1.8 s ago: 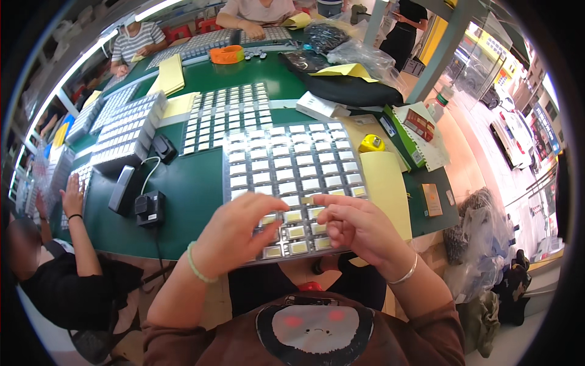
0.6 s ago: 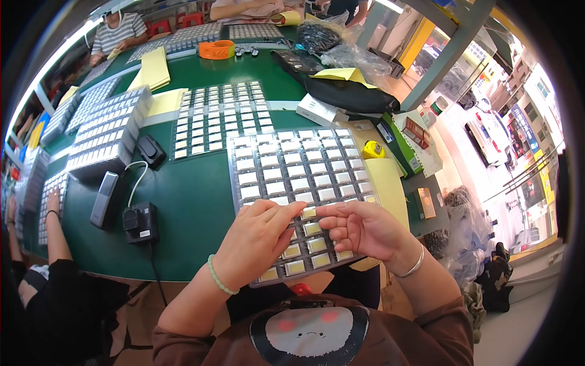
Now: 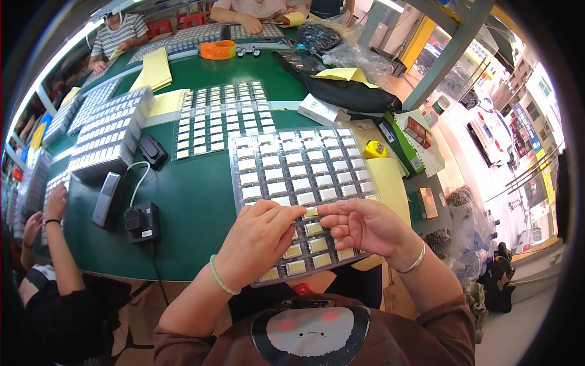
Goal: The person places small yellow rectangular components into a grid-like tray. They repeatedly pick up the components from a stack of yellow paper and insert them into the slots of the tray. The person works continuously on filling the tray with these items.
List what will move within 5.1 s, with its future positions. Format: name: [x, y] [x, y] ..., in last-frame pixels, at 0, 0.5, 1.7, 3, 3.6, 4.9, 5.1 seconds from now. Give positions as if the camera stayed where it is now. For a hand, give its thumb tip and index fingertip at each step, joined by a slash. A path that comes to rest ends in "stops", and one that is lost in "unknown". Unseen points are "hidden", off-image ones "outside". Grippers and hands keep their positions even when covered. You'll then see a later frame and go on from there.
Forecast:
right hand: [339, 203]/[319, 211] [337, 204]/[317, 212] [331, 231]/[316, 209] [371, 209]/[367, 189] [372, 203]/[365, 188] [394, 251]/[398, 242] [393, 251]/[398, 244]

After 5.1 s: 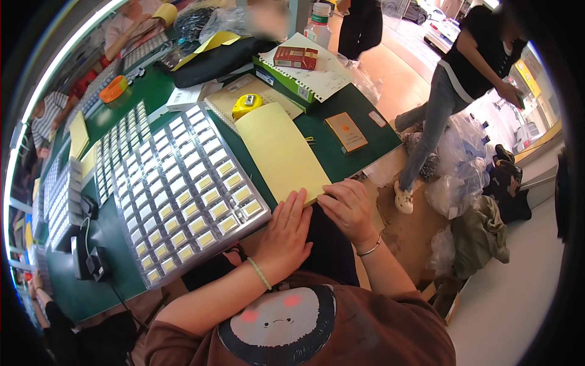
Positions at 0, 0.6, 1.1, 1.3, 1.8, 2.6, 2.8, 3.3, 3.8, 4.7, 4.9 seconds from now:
small yellow rectangular sticker: hidden [346, 179] [170, 213] [156, 220] [160, 223] [156, 222] [156, 222] [154, 223] [149, 225] stops
left hand: [310, 243]/[309, 207] [315, 254]/[322, 222] [144, 248]/[139, 232] [148, 244]/[145, 226] [154, 245]/[148, 224] [158, 244]/[157, 227] [157, 244]/[158, 228] [156, 245]/[157, 226] [139, 251]/[135, 229] [295, 252]/[299, 225] [295, 252]/[297, 219]
right hand: [324, 205]/[322, 197] [356, 190]/[351, 181] [198, 208]/[187, 208] [176, 212]/[170, 215] [181, 218]/[176, 220] [177, 225]/[175, 219] [173, 236]/[177, 221] [187, 236]/[161, 217] [222, 182]/[206, 163] [325, 207]/[319, 196] [323, 209]/[319, 202]

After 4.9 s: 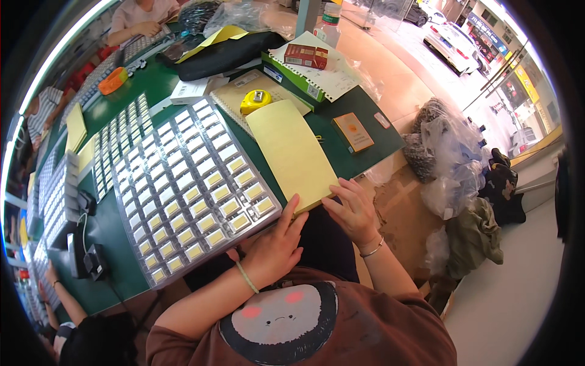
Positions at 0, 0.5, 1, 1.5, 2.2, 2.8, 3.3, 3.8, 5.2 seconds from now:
small yellow rectangular sticker: hidden [347, 193] [187, 212] [162, 226] stops
left hand: [300, 249]/[303, 216] [306, 247]/[307, 217] [178, 295]/[183, 282] [156, 248]/[142, 228] [152, 248]/[145, 231] [153, 250]/[152, 239] [160, 250]/[154, 238] [150, 252]/[151, 244] [151, 252]/[153, 246]
right hand: [329, 207]/[325, 200] [354, 197]/[354, 193] [206, 220]/[192, 213] [171, 226]/[165, 226] [165, 234]/[163, 228] [163, 237]/[159, 230] [160, 243]/[157, 233] [162, 239]/[156, 231] [180, 242]/[152, 226]

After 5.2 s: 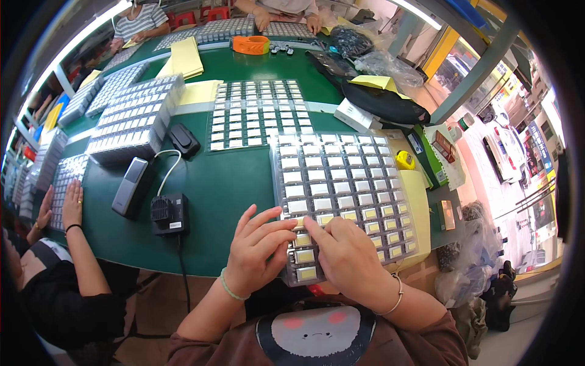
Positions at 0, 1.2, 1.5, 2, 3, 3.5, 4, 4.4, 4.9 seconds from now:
left hand: [281, 242]/[291, 239] [380, 292]/[393, 270] [379, 289]/[397, 262] [382, 289]/[397, 263] [371, 246]/[383, 209] stops
right hand: [325, 247]/[307, 220] [406, 261]/[410, 254] [405, 265]/[408, 260] [415, 263]/[421, 261] [405, 191]/[400, 195] [401, 192]/[401, 194] [399, 190]/[397, 197] [396, 190]/[393, 195] [395, 191]/[392, 197]

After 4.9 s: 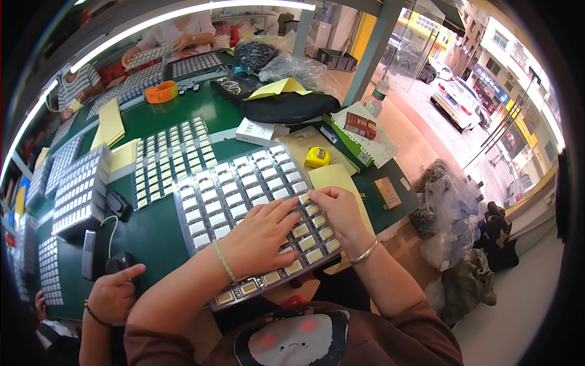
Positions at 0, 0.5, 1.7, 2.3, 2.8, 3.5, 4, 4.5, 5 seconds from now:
small yellow rectangular sticker: hidden hidden hidden hidden hidden [344, 218] [289, 204] [290, 199] [291, 203]
left hand: [294, 253]/[297, 216] [292, 239]/[295, 215] [291, 233]/[295, 214] [302, 280]/[325, 250] [332, 292]/[340, 270] [337, 310]/[347, 289] [287, 252]/[292, 224] [275, 248]/[282, 222] [275, 246]/[283, 221]
right hand: [310, 192]/[310, 198] [307, 192]/[308, 197] [304, 189]/[310, 186] [357, 210]/[356, 201] [351, 261]/[351, 253] [360, 227]/[352, 217] [302, 207]/[294, 201] [308, 201]/[293, 199] [309, 207]/[294, 202]

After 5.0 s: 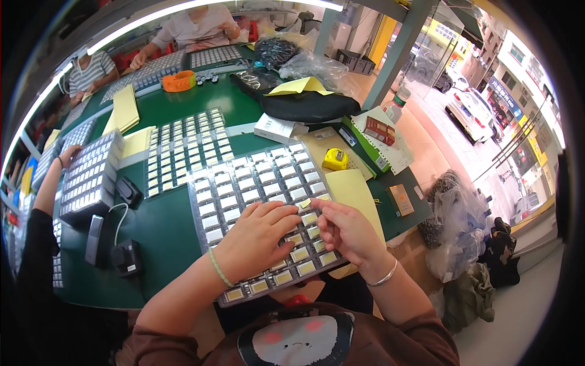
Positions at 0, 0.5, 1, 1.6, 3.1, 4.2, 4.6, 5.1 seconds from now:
small yellow rectangular sticker: [305, 203] [303, 204] [302, 204] [302, 203] [289, 202] hidden hidden hidden
left hand: [288, 245]/[298, 220] [289, 245]/[299, 220] [292, 239]/[300, 212] [294, 239]/[300, 209] [335, 296]/[343, 271] [262, 233]/[268, 214] [262, 232]/[272, 216] [263, 232]/[273, 215]
right hand: [325, 209]/[310, 202] [322, 209]/[308, 203] [318, 214]/[306, 204] [320, 218]/[312, 200] [380, 258]/[382, 255] [287, 206]/[292, 210] stops

